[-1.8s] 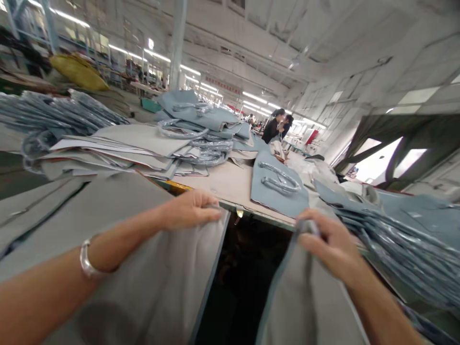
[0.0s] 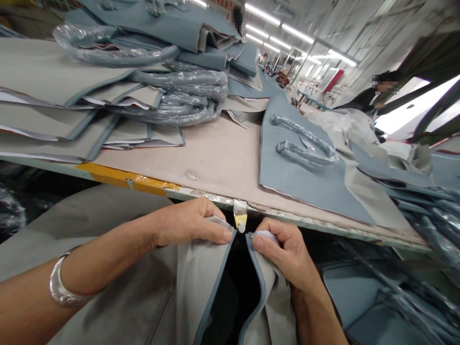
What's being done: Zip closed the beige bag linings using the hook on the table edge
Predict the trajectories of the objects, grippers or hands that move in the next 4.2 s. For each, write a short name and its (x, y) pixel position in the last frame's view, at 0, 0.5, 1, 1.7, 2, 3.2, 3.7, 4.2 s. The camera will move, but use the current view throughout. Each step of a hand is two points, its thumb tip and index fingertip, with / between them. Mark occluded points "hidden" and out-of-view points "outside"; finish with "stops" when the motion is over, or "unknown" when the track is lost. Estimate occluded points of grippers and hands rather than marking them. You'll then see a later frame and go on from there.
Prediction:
beige bag lining with blue zipper: (205, 287) (207, 288) (208, 290) (211, 289) (213, 283) (212, 280) stops
left hand: (234, 240)/(208, 240) (235, 240)/(209, 239) (239, 235)/(213, 236) (242, 233)/(219, 238) (244, 229)/(224, 237) (238, 232)/(225, 233) (233, 237)/(226, 236) (233, 238)/(222, 237)
right hand: (251, 237)/(260, 250) (249, 236)/(257, 248) (247, 232)/(255, 244) (247, 229)/(253, 240) (249, 226)/(252, 236) (245, 229)/(250, 240) (244, 234)/(252, 245) (245, 235)/(252, 245)

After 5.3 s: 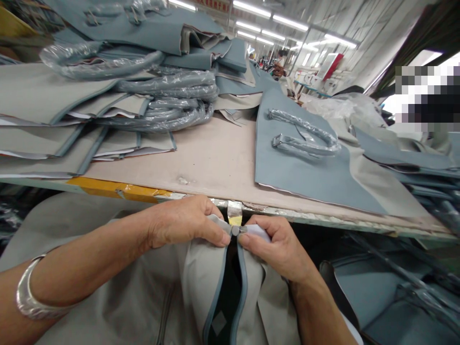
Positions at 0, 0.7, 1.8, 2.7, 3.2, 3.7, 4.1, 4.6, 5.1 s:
beige bag lining with blue zipper: (203, 287) (206, 286) (205, 287) (205, 286) (207, 282) (209, 279) (206, 280) stops
left hand: (229, 244)/(215, 244) (232, 240)/(217, 241) (231, 243)/(219, 243) (230, 244)/(217, 245) (231, 241)/(219, 242) (234, 237)/(222, 239) (230, 240)/(220, 242) (226, 246)/(226, 240) (233, 240)/(221, 240)

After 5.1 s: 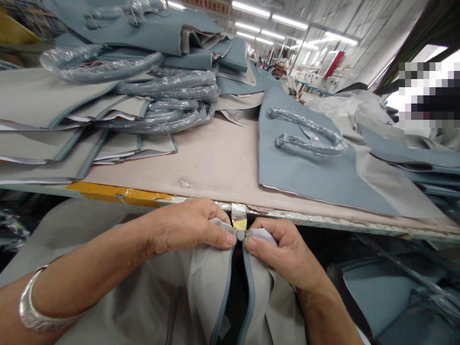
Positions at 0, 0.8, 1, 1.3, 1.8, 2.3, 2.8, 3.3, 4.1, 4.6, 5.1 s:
beige bag lining with blue zipper: (208, 292) (213, 289) (213, 291) (215, 290) (212, 289) (209, 289) (207, 290) (210, 288) (213, 285) stops
left hand: (239, 246)/(226, 245) (243, 245)/(227, 243) (245, 243)/(226, 245) (248, 243)/(225, 242) (239, 244)/(227, 246) (235, 248)/(229, 248) (232, 249)/(230, 248) (238, 245)/(227, 245) (242, 241)/(228, 241) stops
right hand: (244, 241)/(255, 252) (244, 239)/(252, 247) (244, 238)/(253, 249) (245, 238)/(253, 248) (243, 241)/(254, 251) (243, 245)/(255, 254) (245, 249)/(257, 256) (244, 244)/(256, 253) (245, 236)/(252, 249) (246, 230)/(255, 244) (243, 233)/(252, 244)

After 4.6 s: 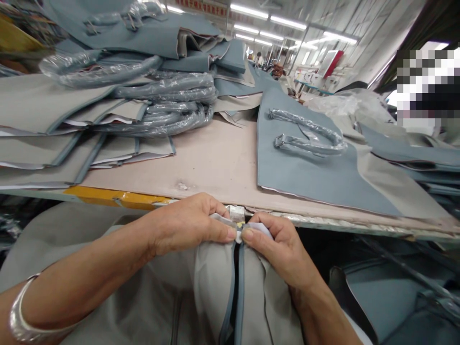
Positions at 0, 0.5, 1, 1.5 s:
left hand: (243, 241)/(226, 241) (241, 243)/(225, 244) (239, 240)/(227, 247) (246, 196)/(232, 204)
right hand: (244, 235)/(254, 248) (241, 238)/(251, 248) (244, 240)/(251, 250) (253, 196)/(267, 211)

